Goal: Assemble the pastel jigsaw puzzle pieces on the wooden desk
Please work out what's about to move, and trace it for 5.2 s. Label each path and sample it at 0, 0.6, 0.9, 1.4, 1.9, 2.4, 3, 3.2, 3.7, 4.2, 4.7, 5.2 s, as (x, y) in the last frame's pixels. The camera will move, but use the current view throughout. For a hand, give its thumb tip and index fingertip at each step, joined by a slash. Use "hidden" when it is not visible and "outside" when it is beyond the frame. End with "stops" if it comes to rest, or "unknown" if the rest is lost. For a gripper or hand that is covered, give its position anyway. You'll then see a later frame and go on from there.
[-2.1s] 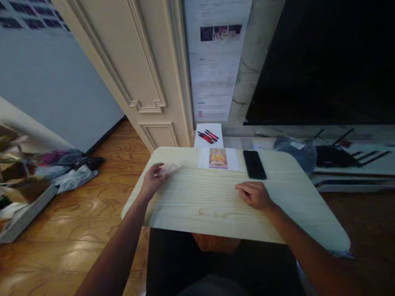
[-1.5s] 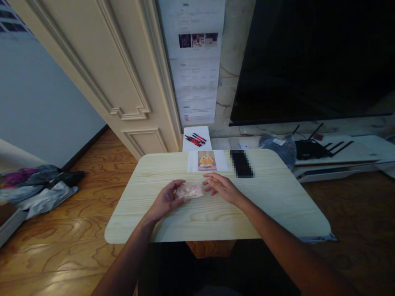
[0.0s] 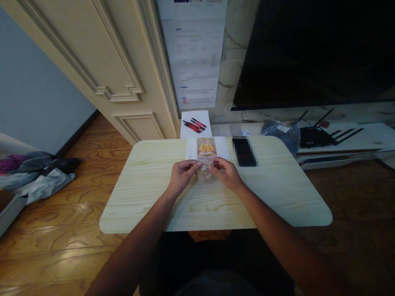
clear plastic bag: (206, 171) (209, 175) (210, 179) (212, 178) (212, 180) (213, 179) (214, 175) (213, 174) (212, 168) (168, 166) (152, 162) (152, 164)
pile of pastel jigsaw pieces: (206, 174) (208, 177) (209, 182) (210, 181) (210, 183) (211, 184) (213, 189) (212, 189) (211, 187) (211, 187) (209, 185) (209, 184)
left hand: (204, 164)/(202, 167) (210, 172)/(207, 175) (212, 173)/(207, 176) (213, 173)/(209, 177) (211, 175)/(208, 177) (210, 175)/(207, 176) (209, 171)/(208, 173) (209, 170)/(208, 173) (205, 166)/(202, 169) (163, 156)/(159, 158) (147, 164)/(138, 159) (145, 163)/(140, 159)
right hand: (207, 168)/(206, 166) (214, 171)/(212, 173) (217, 174)/(215, 175) (219, 176)/(217, 178) (217, 176)/(216, 176) (220, 174)/(217, 176) (221, 172)/(218, 173) (221, 172)/(219, 173) (219, 173)/(220, 173) (220, 176)/(218, 172) (210, 189)/(206, 178) (212, 184)/(208, 179)

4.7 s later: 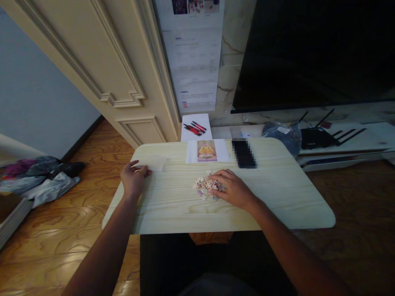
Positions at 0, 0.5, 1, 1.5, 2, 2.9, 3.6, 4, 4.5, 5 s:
left hand: (148, 166)/(140, 161) (147, 165)/(142, 162) (205, 191)/(207, 180) (204, 187)/(208, 181) (202, 185)/(204, 183) (204, 182)/(208, 181) (209, 200)/(212, 179) (208, 193)/(212, 185) (203, 196)/(203, 187) (201, 193)/(203, 190)
right hand: (210, 190)/(206, 179) (213, 185)/(208, 181) (212, 183)/(211, 181) (215, 181)/(214, 182) (216, 181)/(214, 180) (215, 187)/(210, 180) (217, 200)/(209, 183) (222, 201)/(215, 183) (225, 196)/(220, 193) (227, 195)/(222, 193)

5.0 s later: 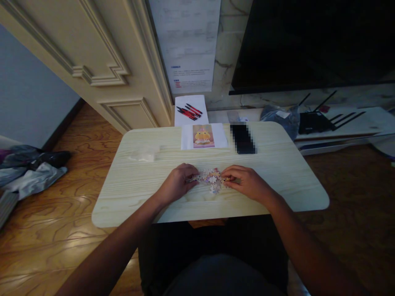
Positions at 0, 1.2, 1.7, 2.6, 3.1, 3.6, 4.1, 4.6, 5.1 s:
left hand: (197, 181)/(200, 178) (203, 180)/(205, 172) (202, 180)/(205, 179) (210, 177)/(213, 172) (205, 176)/(206, 174) (203, 172)/(202, 171) (202, 176)/(205, 175) (198, 184)/(203, 172) (195, 181)/(200, 175)
right hand: (225, 182)/(220, 180) (213, 184)/(210, 179) (220, 177)/(221, 177) (224, 185)/(220, 181) (222, 186)/(224, 185) (214, 172)/(214, 172) (215, 175)/(214, 173) (217, 184)/(213, 178) (213, 183)/(211, 179)

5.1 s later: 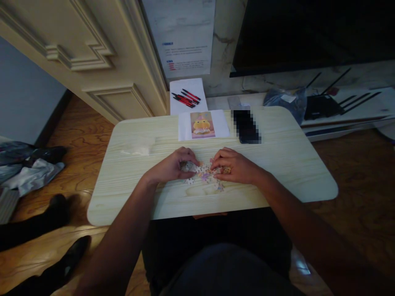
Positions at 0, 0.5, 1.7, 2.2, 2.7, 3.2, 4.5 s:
left hand: (195, 174)/(200, 168) (195, 170)/(200, 167) (200, 161)/(200, 156) (196, 158)/(200, 155) (195, 169)/(198, 157) (194, 171)/(196, 164) (191, 173)/(192, 171)
right hand: (215, 175)/(212, 172) (210, 174)/(205, 168) (214, 162)/(214, 163) (215, 172)/(211, 169) (216, 177)/(212, 170) (214, 175)/(212, 169) (234, 173)/(231, 166)

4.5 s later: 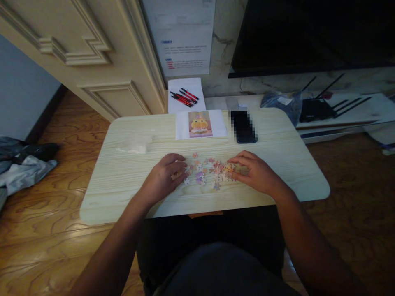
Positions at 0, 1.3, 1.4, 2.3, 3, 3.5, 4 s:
left hand: (187, 172)/(188, 169) (194, 178)/(197, 179) (194, 178)/(196, 179) (189, 176)/(194, 176) (183, 183)/(185, 178) (180, 183)/(181, 172) (179, 187)/(184, 176)
right hand: (230, 172)/(227, 165) (225, 174)/(226, 175) (225, 176)/(226, 175) (233, 175)/(229, 172) (242, 173)/(239, 169) (227, 178)/(222, 174) (227, 185)/(222, 184)

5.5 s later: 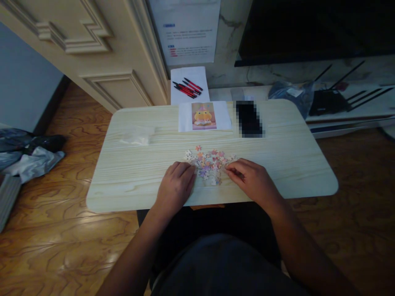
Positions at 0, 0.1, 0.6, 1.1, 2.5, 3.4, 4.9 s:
left hand: (194, 174)/(198, 169) (193, 173)/(198, 169) (196, 173)/(200, 170) (220, 173)/(222, 174) (205, 181)/(208, 178) (201, 179)/(206, 177) (202, 177)/(205, 179)
right hand: (229, 171)/(227, 174) (230, 169)/(229, 173) (228, 170)/(229, 174) (225, 170)/(225, 176) (227, 165)/(224, 166) (216, 172)/(212, 169) (223, 171)/(219, 173)

